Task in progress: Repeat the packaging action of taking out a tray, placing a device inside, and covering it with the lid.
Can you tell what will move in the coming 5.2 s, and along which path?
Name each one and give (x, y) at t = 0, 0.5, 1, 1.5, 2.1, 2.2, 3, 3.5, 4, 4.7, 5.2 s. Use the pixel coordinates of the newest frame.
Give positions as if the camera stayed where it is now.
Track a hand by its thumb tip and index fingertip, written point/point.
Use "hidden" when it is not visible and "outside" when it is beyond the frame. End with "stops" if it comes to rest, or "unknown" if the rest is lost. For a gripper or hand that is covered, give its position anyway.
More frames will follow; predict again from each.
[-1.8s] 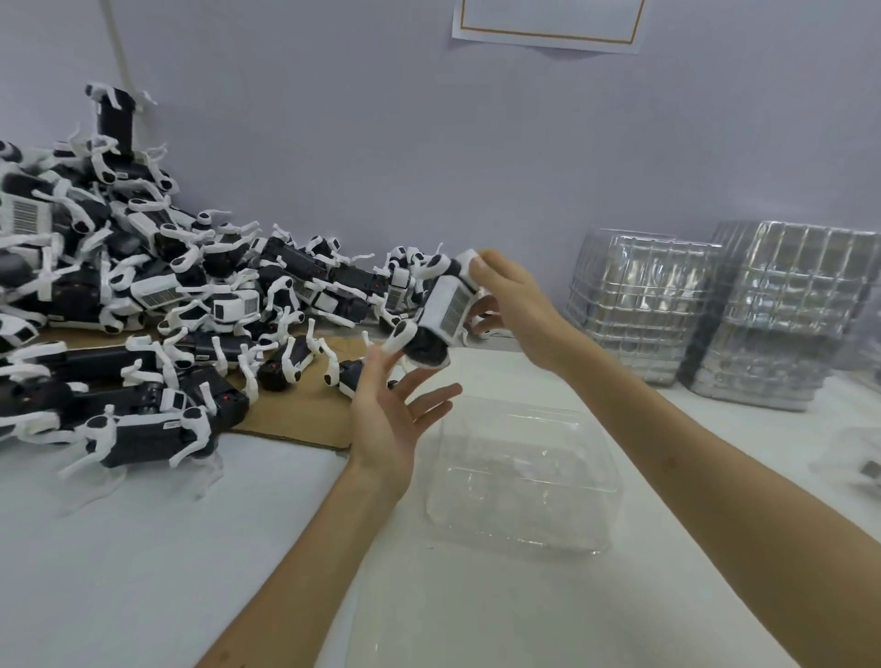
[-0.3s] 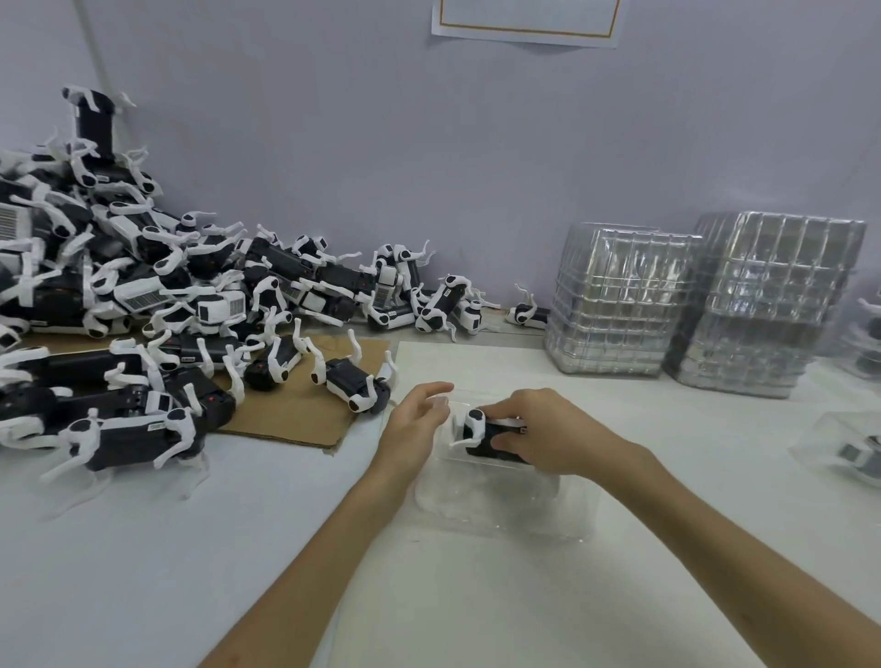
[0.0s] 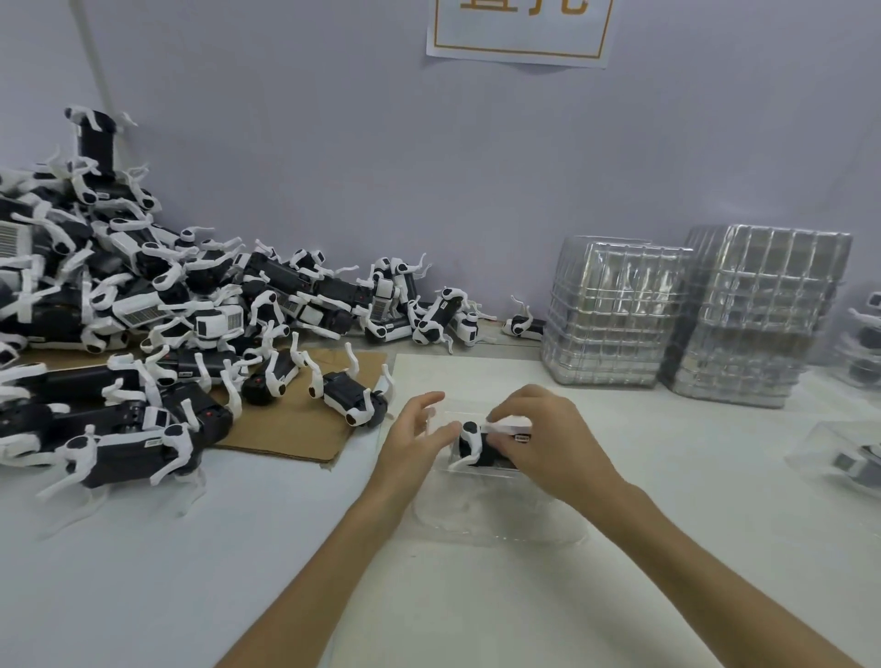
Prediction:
black and white robot dog: (489, 446) (501, 444) (495, 409) (498, 406) (503, 409) (516, 412) (509, 406) (507, 409) (498, 407) (499, 420) (544, 439)
clear plastic tray: (498, 485) (503, 478) (492, 417) (497, 415) (504, 413) (516, 415) (508, 413) (505, 417) (496, 411) (501, 446) (557, 459)
left hand: (456, 422)/(446, 393) (440, 416)/(437, 421) (477, 438)/(438, 388) (475, 447)/(430, 381) (502, 445)/(438, 386) (514, 449)/(448, 385) (506, 443)/(438, 379) (490, 442)/(436, 384) (476, 427)/(405, 382) (472, 421)/(430, 382) (477, 441)/(460, 399)
right hand: (492, 430)/(482, 422) (557, 410)/(543, 424) (541, 411)/(562, 359) (549, 416)/(566, 375) (502, 441)/(518, 430) (507, 437)/(525, 428) (530, 430)/(529, 431) (570, 403)/(543, 395) (555, 412)/(564, 398) (564, 407)/(560, 398) (464, 457)/(436, 410)

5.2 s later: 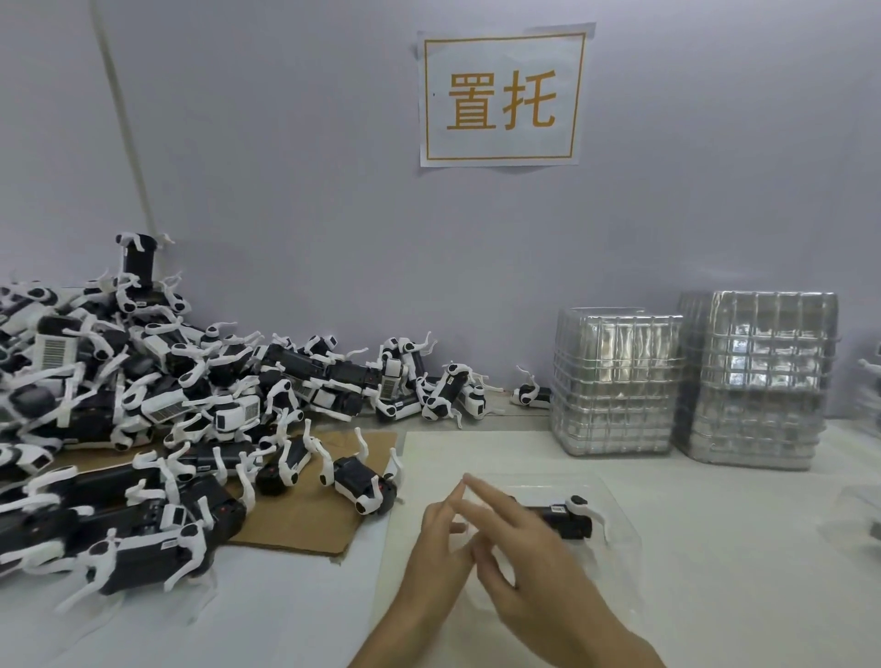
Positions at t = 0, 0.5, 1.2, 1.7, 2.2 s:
black and white robot dog: (553, 521) (842, 541) (842, 541) (842, 541) hidden
clear plastic tray: (567, 544) (827, 552) (827, 552) (827, 552) hidden
left hand: (484, 528)/(466, 482) (408, 497)/(419, 486) (396, 505)/(395, 481) stops
right hand: (469, 548)/(439, 499) (454, 494)/(485, 469) (700, 514)/(679, 502) (617, 419)/(618, 401) (594, 359)/(580, 310)

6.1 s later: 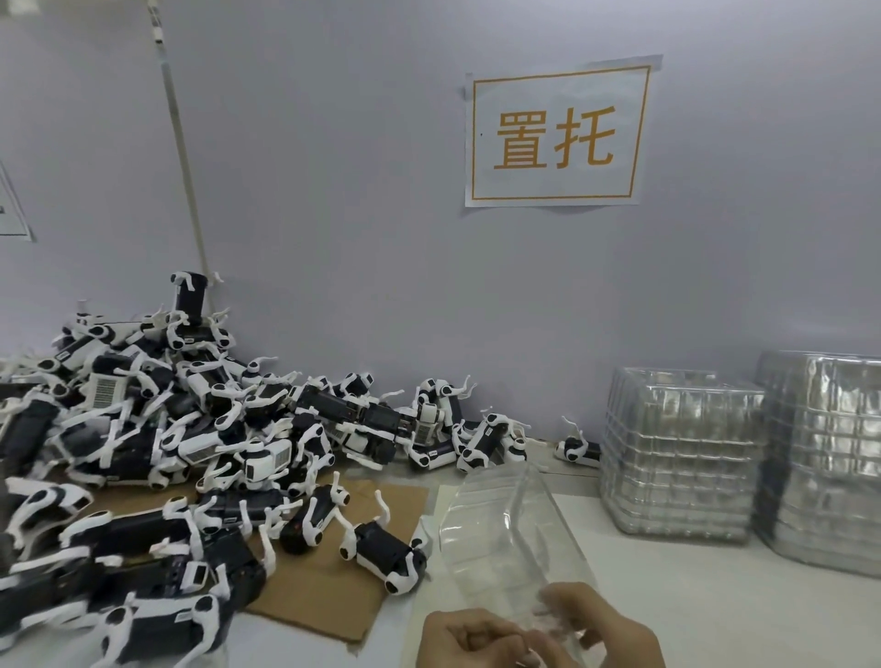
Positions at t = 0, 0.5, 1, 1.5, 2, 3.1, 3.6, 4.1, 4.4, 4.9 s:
black and white robot dog: (384, 552) (384, 552) (384, 552) (384, 552) (384, 552) (384, 552) (384, 552) (383, 551) (395, 552) (535, 547)
clear plastic tray: hidden (518, 559) (511, 593) (507, 602) (522, 609) (465, 594) (497, 597) outside stops
clear plastic tray: hidden hidden hidden hidden hidden (692, 601) (719, 661) stops

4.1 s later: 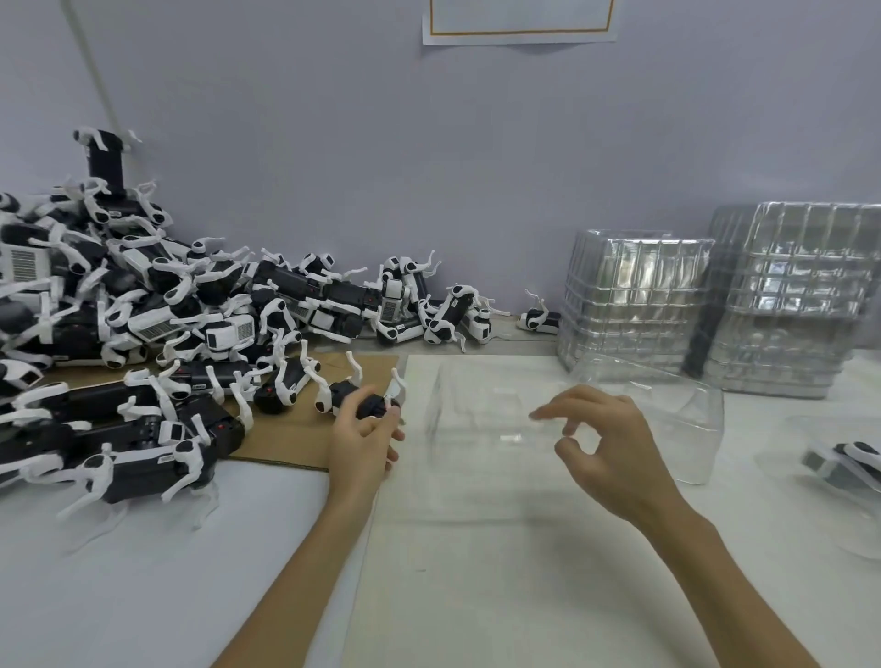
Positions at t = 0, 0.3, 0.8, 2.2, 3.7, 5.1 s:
black and white robot dog: (358, 398) (370, 395) (501, 367) (576, 359) (508, 441) (545, 449)
clear plastic tray: (498, 441) (498, 441) (498, 441) (505, 468) (509, 477) (523, 433)
left hand: (394, 405)/(387, 390) (387, 397)/(393, 414) (505, 433)/(509, 429) (512, 485)/(490, 462) (436, 431)/(474, 415) (497, 453)/(451, 390)
right hand: (560, 443)/(527, 424) (546, 420)/(524, 417) (532, 394)/(532, 361) (605, 377)/(602, 355) (553, 448)/(508, 423) (588, 389)/(596, 367)

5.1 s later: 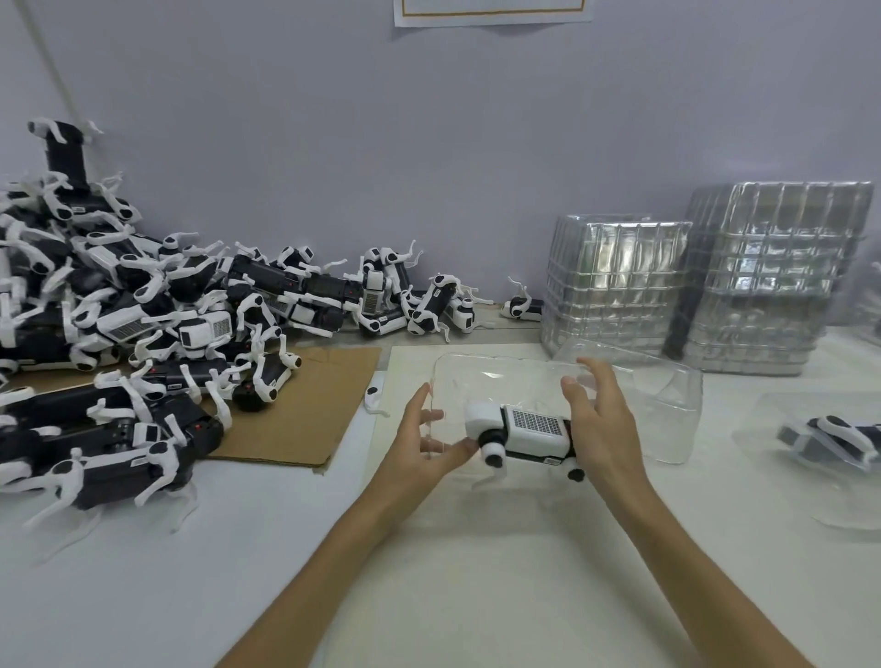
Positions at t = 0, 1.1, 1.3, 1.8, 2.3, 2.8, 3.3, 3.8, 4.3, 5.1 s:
black and white robot dog: (527, 435) (499, 397) (501, 391) (498, 389) (487, 385) (478, 389) (468, 388) (459, 395) (464, 398) (482, 398)
clear plastic tray: (502, 420) (492, 410) (491, 403) (490, 411) (482, 397) (474, 396) (465, 403) (459, 407) (454, 409) (474, 406)
left hand: (479, 442)/(433, 380) (489, 448)/(447, 384) (485, 447)/(438, 379) (470, 431)/(426, 380) (453, 429)/(416, 375) (457, 416)/(418, 376) (443, 408)/(417, 385) (437, 389)/(393, 394) (456, 405)/(403, 406) (468, 406)/(404, 393)
right hand: (568, 374)/(576, 352) (525, 410)/(512, 370) (521, 405)/(525, 353) (547, 385)/(539, 371) (545, 385)/(540, 368) (528, 387)/(546, 348) (520, 396)/(544, 344) (510, 402)/(547, 353) (478, 435)/(488, 420) (482, 436)/(497, 424)

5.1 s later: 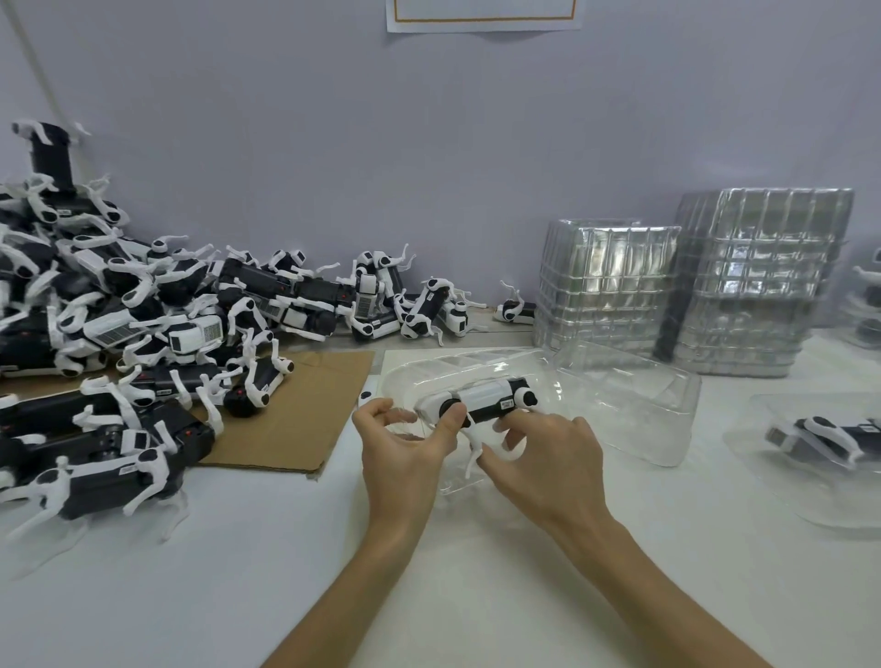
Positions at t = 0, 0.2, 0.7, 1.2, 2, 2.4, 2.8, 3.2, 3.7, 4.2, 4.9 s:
black and white robot dog: (479, 402) (465, 405) (521, 440) (730, 462) (796, 436) stops
clear plastic tray: (471, 410) (463, 412) (552, 475) (738, 485) (795, 461) stops
clear plastic tray: (626, 402) (626, 402) (626, 402) (626, 402) (615, 386) (539, 362) (493, 374) (482, 378) (436, 377) (428, 405) (491, 452)
clear plastic tray: hidden hidden hidden hidden hidden hidden hidden hidden (500, 384) (613, 339) (620, 400)
left hand: (464, 410)/(399, 397) (409, 391)/(357, 385) (454, 425)/(469, 419) (479, 459)/(495, 445) (478, 462)/(495, 452) (483, 458)/(484, 443) (460, 431)/(475, 433) (475, 430)/(495, 428) (475, 424)/(452, 445) (403, 414)/(401, 404) (429, 401)/(431, 385)
right hand: (478, 440)/(492, 428) (483, 430)/(479, 432) (482, 426)/(471, 414) (616, 469)/(566, 430) (626, 404)/(615, 352) (550, 388)/(547, 363) (478, 424)/(489, 385) (481, 430)/(483, 411) (493, 414)/(494, 393) (595, 396)/(583, 357) (537, 405)/(521, 388)

